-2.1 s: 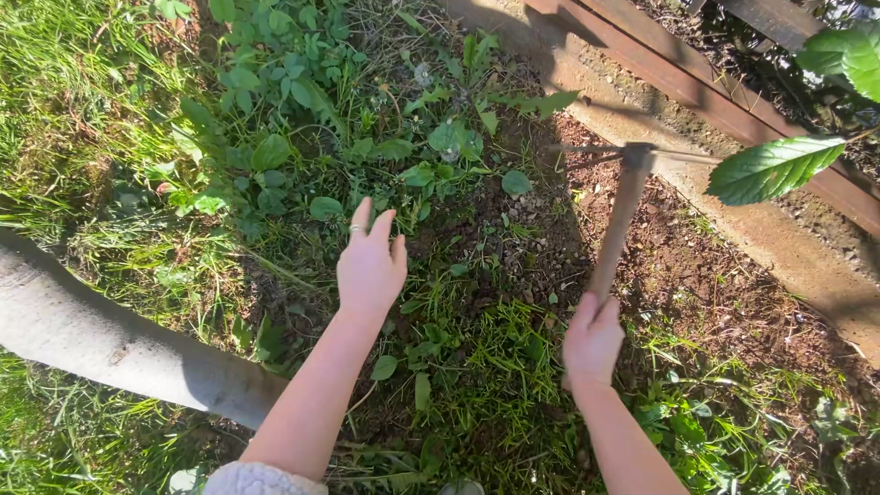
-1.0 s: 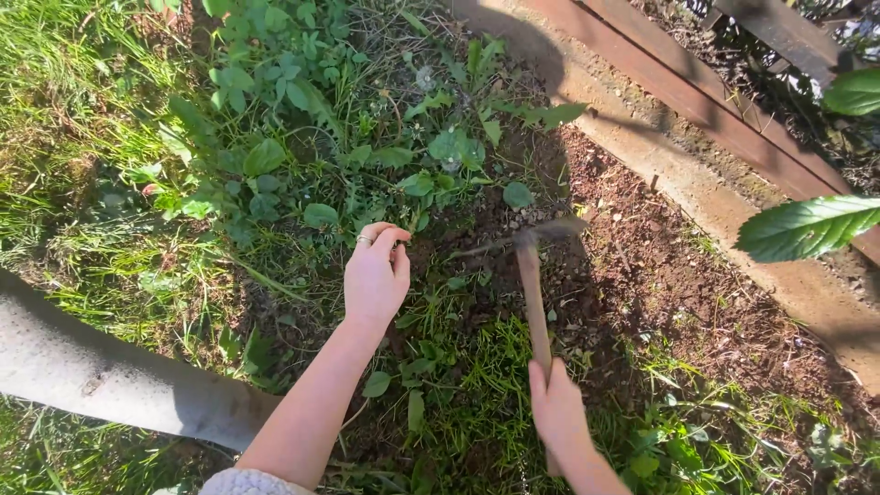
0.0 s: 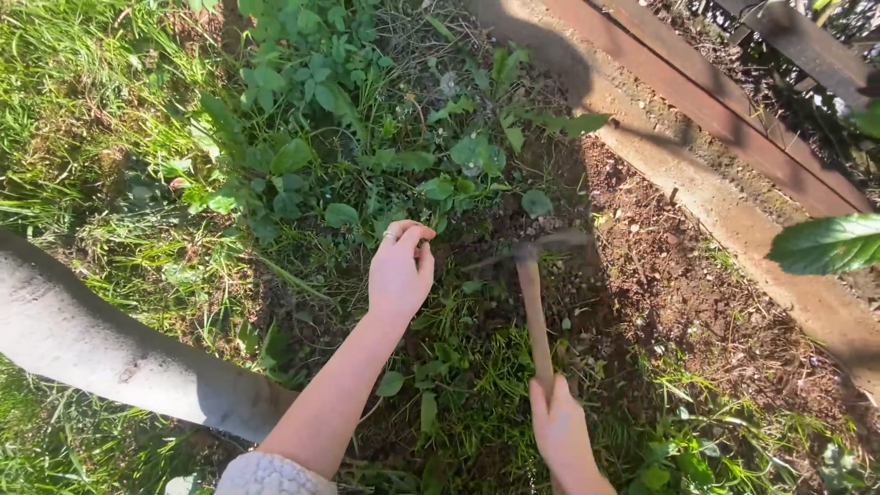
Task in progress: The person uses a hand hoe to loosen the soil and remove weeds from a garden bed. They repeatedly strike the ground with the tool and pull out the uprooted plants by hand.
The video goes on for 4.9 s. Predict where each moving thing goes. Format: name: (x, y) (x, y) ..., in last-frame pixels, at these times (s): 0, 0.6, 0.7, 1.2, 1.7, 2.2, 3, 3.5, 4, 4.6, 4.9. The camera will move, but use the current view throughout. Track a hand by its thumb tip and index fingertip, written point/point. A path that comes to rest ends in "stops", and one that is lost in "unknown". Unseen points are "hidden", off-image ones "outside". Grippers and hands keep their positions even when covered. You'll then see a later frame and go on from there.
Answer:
wooden-handled hand hoe: (535, 319) (583, 325) (634, 315) (682, 345) (658, 330) (656, 281) (574, 222) (584, 235) (664, 344) (650, 337) (668, 245)
small round-leaved weed: (536, 202) (536, 202) (536, 202) (536, 202) (536, 202) (536, 202) (536, 202) (536, 202) (521, 222) (502, 247) (374, 310)
left hand: (426, 246)/(432, 240) (449, 251)/(456, 246) (460, 250)/(467, 242) (515, 247)/(534, 231) (520, 248)/(529, 250) (447, 240)/(453, 228) (413, 230)/(427, 218) (503, 179)/(509, 175) (509, 194)/(504, 184) (490, 229)/(496, 226) (362, 282)/(351, 266)
right hand: (535, 381)/(534, 396) (577, 395)/(567, 405) (609, 392)/(599, 399) (656, 413)/(646, 428) (638, 394)/(627, 409) (633, 349)/(618, 361) (558, 277)/(562, 294) (577, 301)/(573, 305) (648, 417)/(630, 434) (637, 410)/(622, 424) (632, 315)/(627, 316)

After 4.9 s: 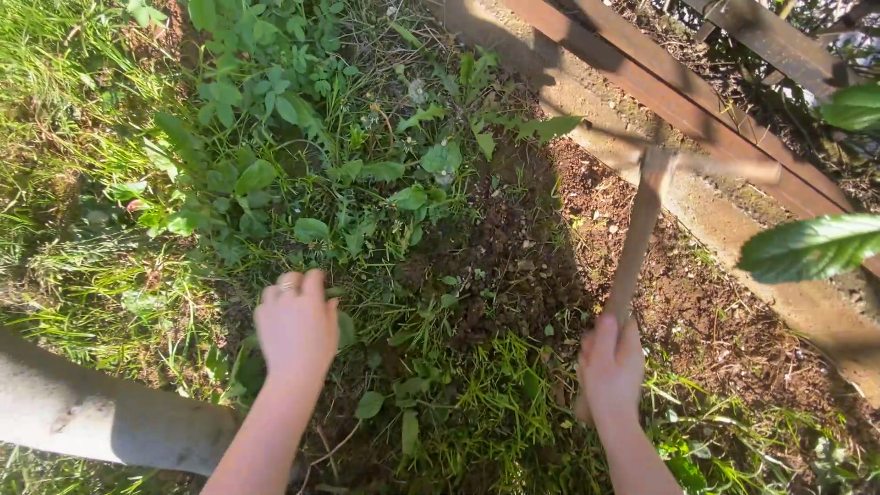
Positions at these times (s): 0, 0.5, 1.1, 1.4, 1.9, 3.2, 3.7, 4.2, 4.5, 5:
wooden-handled hand hoe: (634, 247) (614, 217) (569, 197) (560, 237) (642, 228) (599, 301) (592, 322) (631, 367) (637, 366) (652, 359)
small round-leaved weed: (342, 330) (322, 335) (300, 341) stops
left hand: (330, 301)/(318, 285) (375, 293)/(366, 295) (398, 272)/(392, 273) (393, 262)/(393, 257) (396, 269)/(399, 263) (422, 274)/(428, 268) (420, 285)/(426, 279) (475, 279)/(511, 261) (478, 269)/(491, 278) (488, 286)/(492, 270)
right hand: (603, 320)/(599, 320) (583, 281)/(577, 299) (533, 274)/(529, 278) (557, 316)/(544, 325) (609, 303)/(607, 310) (597, 373)/(606, 389) (595, 390)/(600, 397) (618, 435)/(613, 449) (624, 439)/(616, 452) (633, 427)/(624, 440)

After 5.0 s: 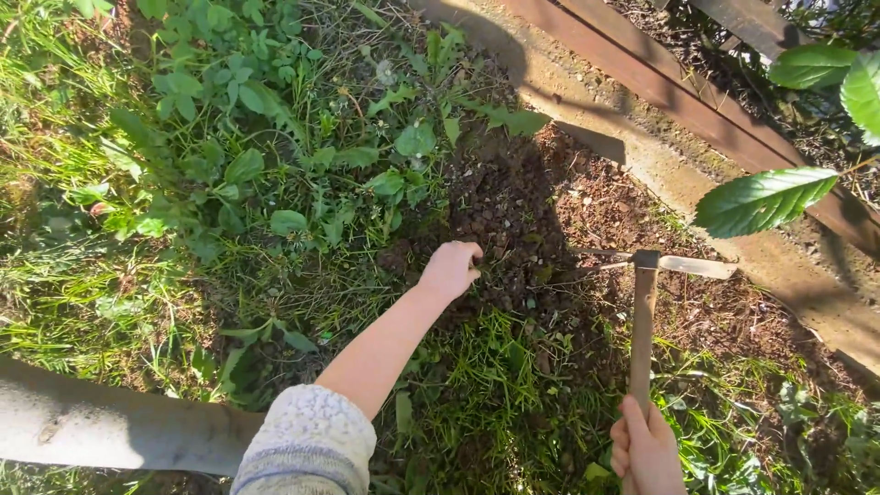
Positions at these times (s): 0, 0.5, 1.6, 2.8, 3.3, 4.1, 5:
wooden-handled hand hoe: (642, 333) (657, 346) (598, 190) (607, 223) (578, 242) (585, 273) (574, 279)
left hand: (478, 273)/(481, 257) (434, 250)/(438, 250) (467, 378)/(485, 372) (472, 307)/(474, 301) (454, 293)/(459, 288) (442, 206)/(456, 187) (422, 203)/(424, 201)
right hand: (627, 399)/(620, 412) (612, 409)/(614, 416) (597, 248)/(584, 271) (617, 267)/(606, 300) (585, 285)/(577, 321) (586, 308)/(559, 337) (578, 317)/(555, 348)

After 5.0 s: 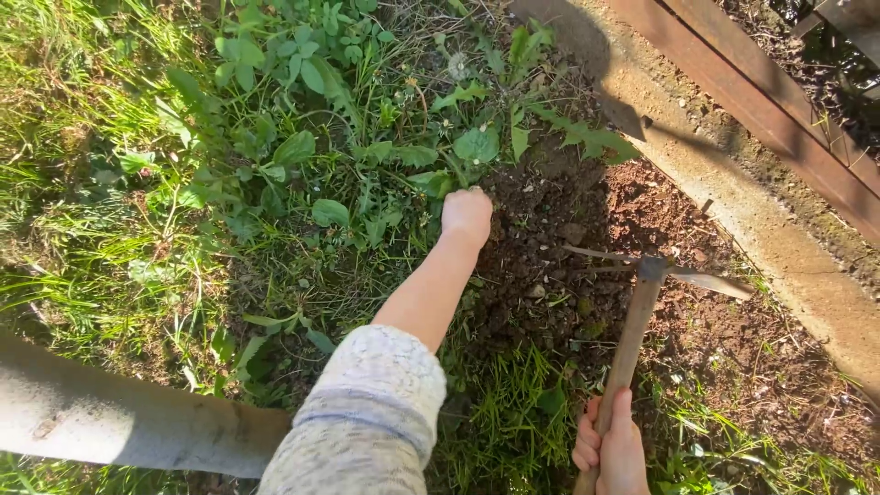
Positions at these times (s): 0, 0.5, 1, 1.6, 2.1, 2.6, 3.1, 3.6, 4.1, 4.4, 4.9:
wooden-handled hand hoe: (630, 344) (636, 346) (622, 342) (627, 343) (629, 348) (632, 354) (616, 341) (616, 333) (633, 330) (621, 323) (631, 335)
broad-leaved plantain weed: (476, 146) (476, 146) (476, 146) (446, 154) (442, 181) (437, 186) (218, 152) (84, 163) stops
long-stemmed dandelion weed: (410, 155) (410, 155) (410, 155) (410, 155) (410, 155) (410, 155) (410, 155) (410, 155) (433, 117) (432, 119) (400, 131)
left hand: (470, 217)/(474, 214) (306, 201)/(261, 183) (456, 218)/(489, 190) (444, 197)/(460, 162) (453, 204)/(457, 191) (442, 219)/(446, 215) (266, 202)/(237, 177) (468, 171)/(456, 158) (449, 150)/(448, 127) (453, 150)/(442, 140) (408, 170)/(399, 173)
right hand: (626, 389)/(591, 416) (632, 386)/(597, 414) (618, 389)/(586, 417) (619, 390)/(588, 418) (623, 396)/(591, 422) (625, 406)/(592, 431) (608, 390)/(583, 421) (606, 388)/(580, 418) (615, 389)/(589, 412) (607, 382)/(582, 407) (613, 394)/(590, 420)

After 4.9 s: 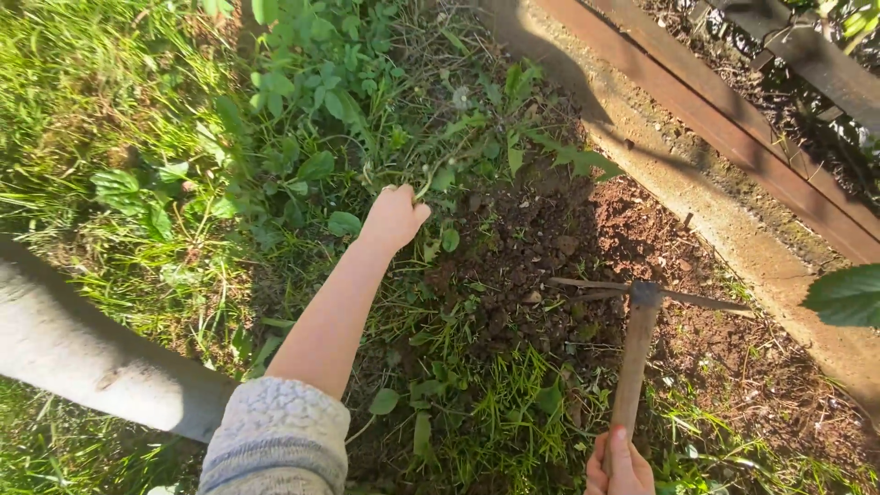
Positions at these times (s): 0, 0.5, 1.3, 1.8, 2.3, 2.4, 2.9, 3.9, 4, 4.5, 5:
wooden-handled hand hoe: (634, 364) (630, 356) (634, 348) (621, 406) (611, 353) (625, 356) (594, 265) (593, 204) (614, 257) (661, 130) (703, 181)
long-stemmed dandelion weed: (411, 172) (357, 195) (399, 182) stops
left hand: (418, 207)/(410, 210) (335, 205)/(334, 216) (445, 283)/(449, 268) (496, 421)/(494, 413) (513, 366)/(493, 365) (504, 356)/(489, 355) (482, 322)/(478, 316) (478, 314)/(476, 312) stops
right hand: (619, 424)/(598, 450) (615, 415)/(597, 446) (633, 400)/(602, 423) (624, 460)/outside (613, 389)/(582, 427) (633, 399)/(599, 438) (600, 309)/(578, 345) (594, 242)/(599, 266) (602, 303)/(601, 328) (629, 203)/(624, 227) (675, 264)/(663, 288)

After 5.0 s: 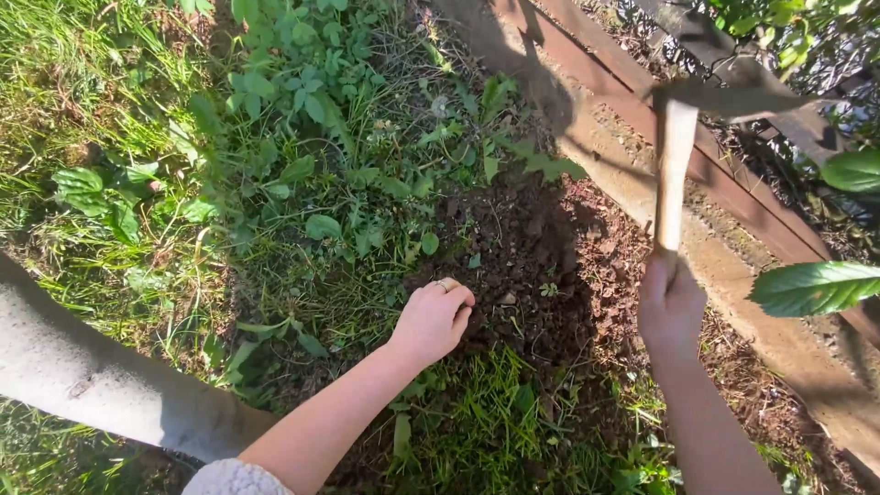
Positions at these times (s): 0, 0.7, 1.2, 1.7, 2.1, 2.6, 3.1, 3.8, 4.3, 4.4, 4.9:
wooden-handled hand hoe: (671, 186) (695, 271) (730, 434) (749, 449) (719, 481) (713, 487) (748, 483) outside outside outside outside
small grass tuft: hidden hidden hidden (675, 428) (675, 428) (675, 428) (675, 428) (630, 398) (643, 405) (648, 421) (631, 493)
left hand: (466, 312)/(466, 308) (560, 374)/(558, 346) (511, 407)/(516, 400) (531, 412)/(528, 402) (622, 412)/(610, 405) (601, 429)/(599, 412) (659, 417)/(659, 407) (624, 397)/(617, 378) (631, 414)/(635, 393) (636, 426)/(635, 421) outside
right hand: (648, 261)/(637, 283) (688, 358)/(686, 355) outside outside outside outside outside outside outside outside outside

